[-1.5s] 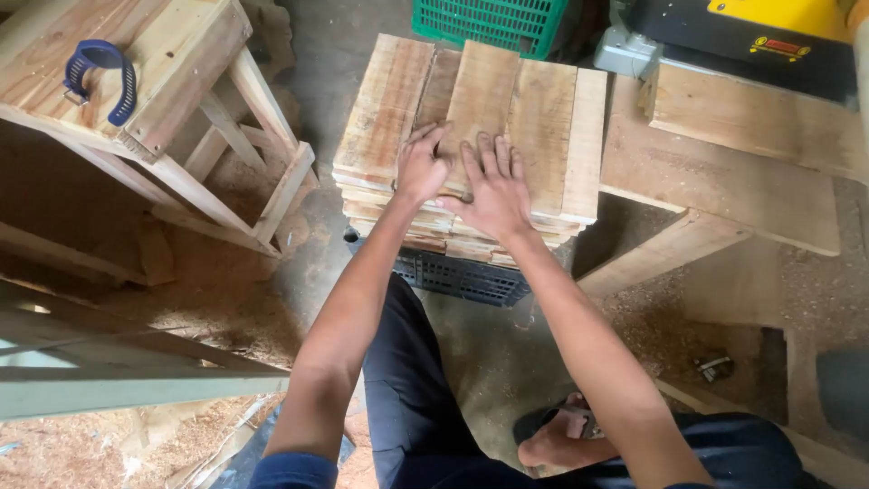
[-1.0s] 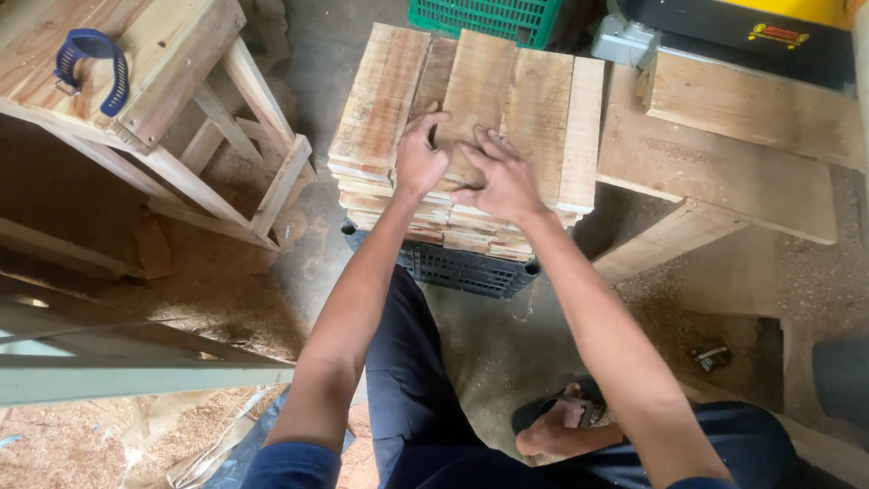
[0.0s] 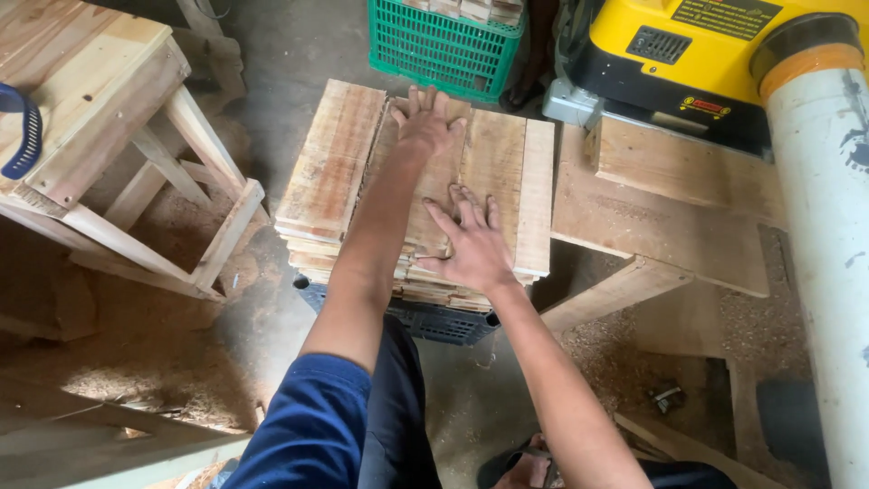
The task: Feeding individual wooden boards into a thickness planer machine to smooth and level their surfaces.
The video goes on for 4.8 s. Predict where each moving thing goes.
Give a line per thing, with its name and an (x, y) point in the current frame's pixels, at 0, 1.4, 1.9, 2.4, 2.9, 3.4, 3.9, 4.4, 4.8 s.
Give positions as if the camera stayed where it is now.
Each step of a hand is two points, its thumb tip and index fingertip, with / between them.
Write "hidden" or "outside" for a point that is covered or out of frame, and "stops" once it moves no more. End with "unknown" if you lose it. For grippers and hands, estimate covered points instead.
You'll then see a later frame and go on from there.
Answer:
brown wooden board: (679, 124) (679, 124) (691, 149) (678, 177) (556, 170) (364, 152) (364, 153) (368, 159) (369, 161)
left hand: (462, 121)/(445, 104) (692, 213)/(664, 161) (701, 201)/(675, 139) (673, 247)/(652, 178) (564, 228)/(532, 169) (370, 206)/(339, 145) (348, 196)/(338, 153) (337, 191)/(342, 182) (410, 205)/(407, 187)
right hand: (415, 261)/(425, 201) (671, 190)/(743, 175) (668, 187)/(709, 146) (647, 237)/(680, 193) (528, 239)/(556, 194) (344, 231)/(366, 173) (334, 237)/(352, 188) (362, 239)/(361, 214) (556, 226)/(563, 210)

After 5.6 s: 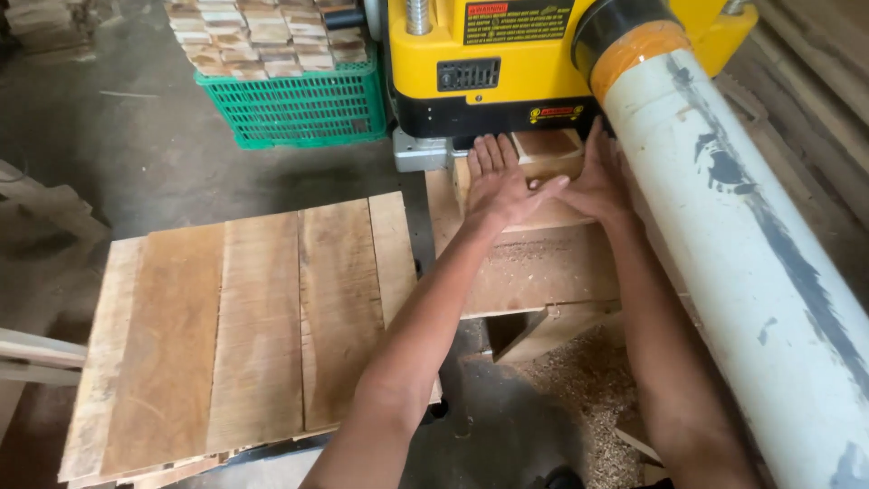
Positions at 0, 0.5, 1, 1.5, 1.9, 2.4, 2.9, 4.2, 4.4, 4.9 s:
wooden board with dark red patch: (547, 147) (544, 149) (538, 168) (540, 204) (528, 234) (461, 269) (376, 305) (368, 299) stops
left hand: (567, 182)/(502, 142) (559, 164)/(512, 135) (551, 204)/(509, 173) (547, 272)/(507, 228) (509, 296)/(502, 277) (451, 346)/(439, 307) (359, 381)/(361, 352) (355, 367)/(352, 331) (352, 362)/(356, 334) (354, 362)/(364, 341)
right hand: (549, 183)/(599, 117) (542, 179)/(585, 118) (541, 207)/(573, 158) (535, 276)/(576, 225) (566, 293)/(579, 276) (497, 337)/(502, 304) (407, 379)/(426, 334) (390, 394)/(416, 344) (381, 403)/(417, 346) (395, 422)/(423, 360)

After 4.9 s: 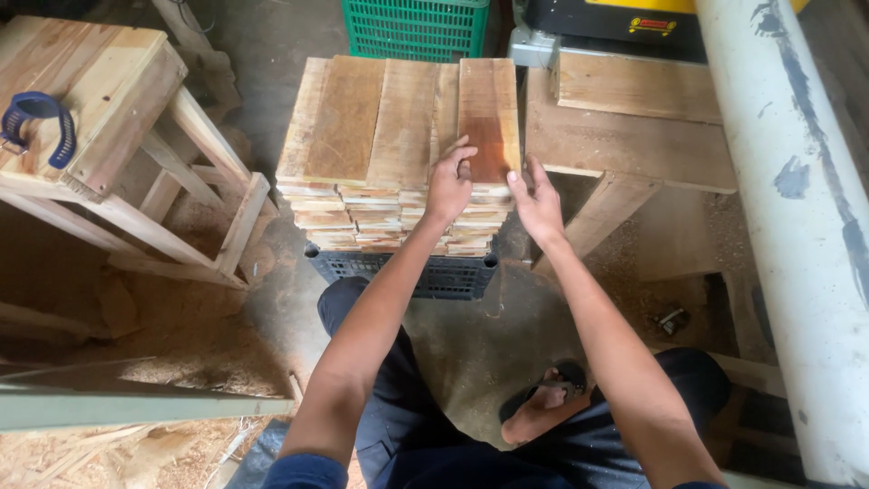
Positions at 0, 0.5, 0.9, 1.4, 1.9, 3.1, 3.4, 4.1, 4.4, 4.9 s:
pale pinkish wooden board: hidden hidden (642, 41) (649, 53) (641, 64) (545, 88) (458, 104) (428, 112) stops
left hand: (466, 163)/(476, 149) (573, 144)/(570, 120) (615, 110)/(585, 83) (656, 83)/(609, 44) (654, 92)/(617, 58) (543, 134)/(528, 108) (474, 155)/(477, 110) (434, 180)/(417, 131) (423, 189)/(415, 139) (425, 188)/(422, 143)
right hand: (503, 173)/(523, 155) (621, 112)/(651, 105) (619, 94)/(655, 87) (631, 74)/(700, 44) (637, 88)/(679, 67) (558, 136)/(562, 135) (467, 113)/(463, 114) (446, 142)/(450, 142) (456, 145)/(453, 144) (479, 142)/(518, 121)

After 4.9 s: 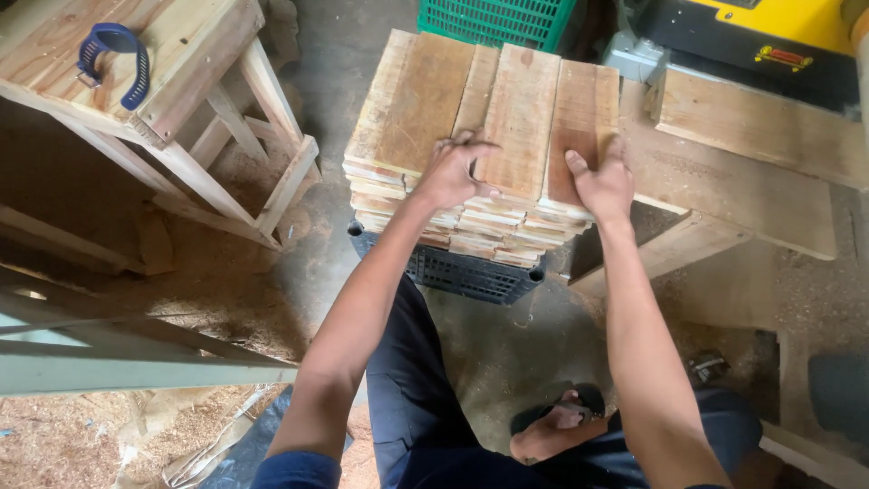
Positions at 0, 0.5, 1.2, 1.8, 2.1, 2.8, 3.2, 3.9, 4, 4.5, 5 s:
golden brown wooden board: hidden hidden (756, 80) (752, 92) (745, 103) (721, 147) (687, 127) (454, 95) (452, 95) (459, 101) (465, 100)
left hand: (496, 198)/(504, 150) (499, 193)/(498, 168) (744, 148)/(715, 107) (770, 131)/(726, 72) (750, 141)/(718, 95) (688, 173)/(673, 169) (648, 164)/(641, 157) (418, 123)/(428, 127) (414, 119)/(425, 123) (426, 126)/(413, 141) (441, 135)/(422, 126)
right hand: (563, 159)/(608, 143) (632, 171)/(657, 159) (731, 127)/(788, 115) (741, 126)/(785, 86) (724, 140)/(771, 110) (702, 202)/(738, 186) (680, 194)/(712, 172) (443, 167)/(463, 127) (435, 165)/(455, 127) (446, 174)/(451, 143) (474, 175)/(473, 150)

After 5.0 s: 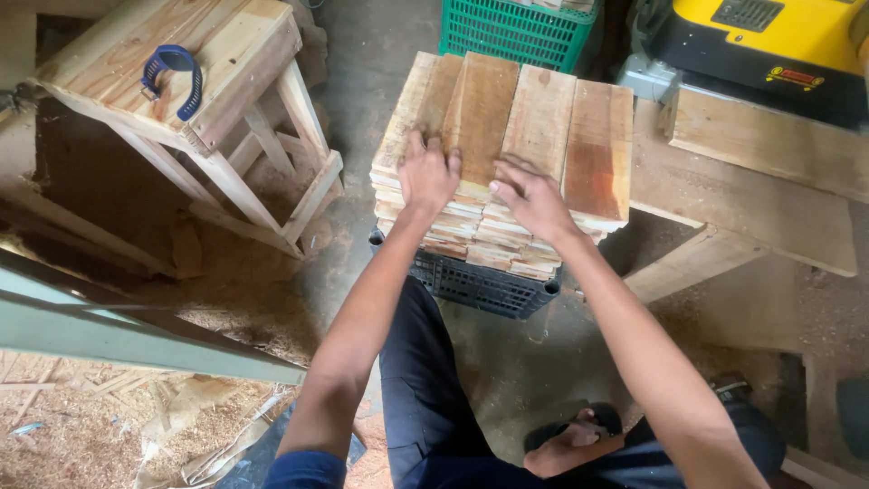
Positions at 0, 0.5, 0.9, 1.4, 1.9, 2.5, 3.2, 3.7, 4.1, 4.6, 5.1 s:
two-tone board with pale edge: hidden hidden hidden hidden (774, 101) (772, 109) (755, 134) (720, 169) (561, 96) (413, 102) (421, 106)
left hand: (458, 150)/(440, 142) (651, 195)/(649, 159) (710, 192)/(699, 157) (745, 136)/(699, 111) (769, 117)/(724, 81) (791, 131)/(743, 88) (744, 166)/(723, 123) (696, 191)/(691, 182) (534, 121)/(535, 95) (391, 124)/(390, 108) (382, 122)/(391, 112)
right hand: (488, 188)/(488, 164) (683, 184)/(695, 173) (738, 170)/(765, 160) (744, 132)/(797, 125) (742, 113)/(837, 99) (744, 130)/(806, 110) (727, 160)/(777, 155) (676, 215)/(749, 213) (524, 183)/(569, 144) (417, 181)/(415, 142) (411, 201)/(409, 149)

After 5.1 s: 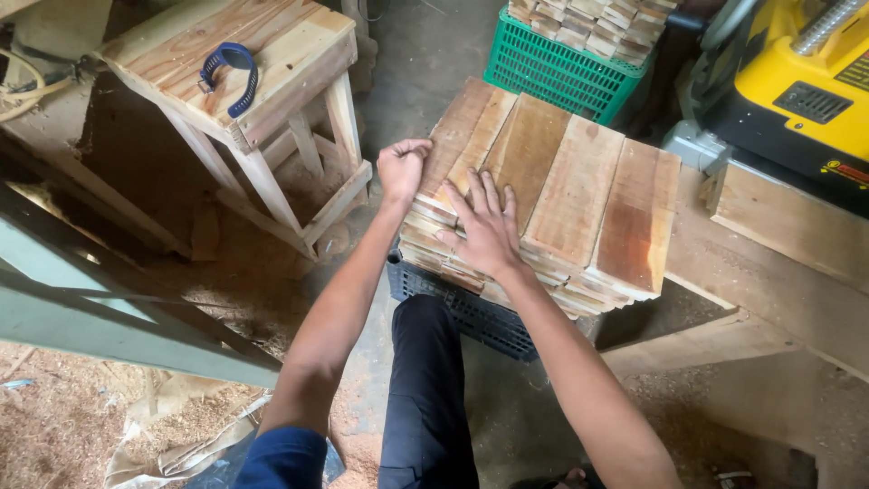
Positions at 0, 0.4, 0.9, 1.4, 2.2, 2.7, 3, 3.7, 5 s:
grayish tan wooden board: hidden hidden hidden hidden (830, 191) (830, 191) (830, 191) (815, 204) (787, 228)
left hand: (422, 151)/(433, 143) (406, 162)/(411, 153) (451, 176)/(423, 151) (454, 172)/(421, 153) (498, 184)/(479, 160) (556, 197)/(529, 157) (740, 254)/(730, 202) (824, 239)/(789, 176) (782, 300)/(761, 229)
right hand: (439, 236)/(446, 184) (451, 231)/(468, 181) (579, 257)/(596, 226) (628, 265)/(648, 239) (675, 275)/(692, 258) (781, 269)/(800, 263) (807, 248)/(851, 250) (789, 237)/outside (725, 283)/(783, 263)

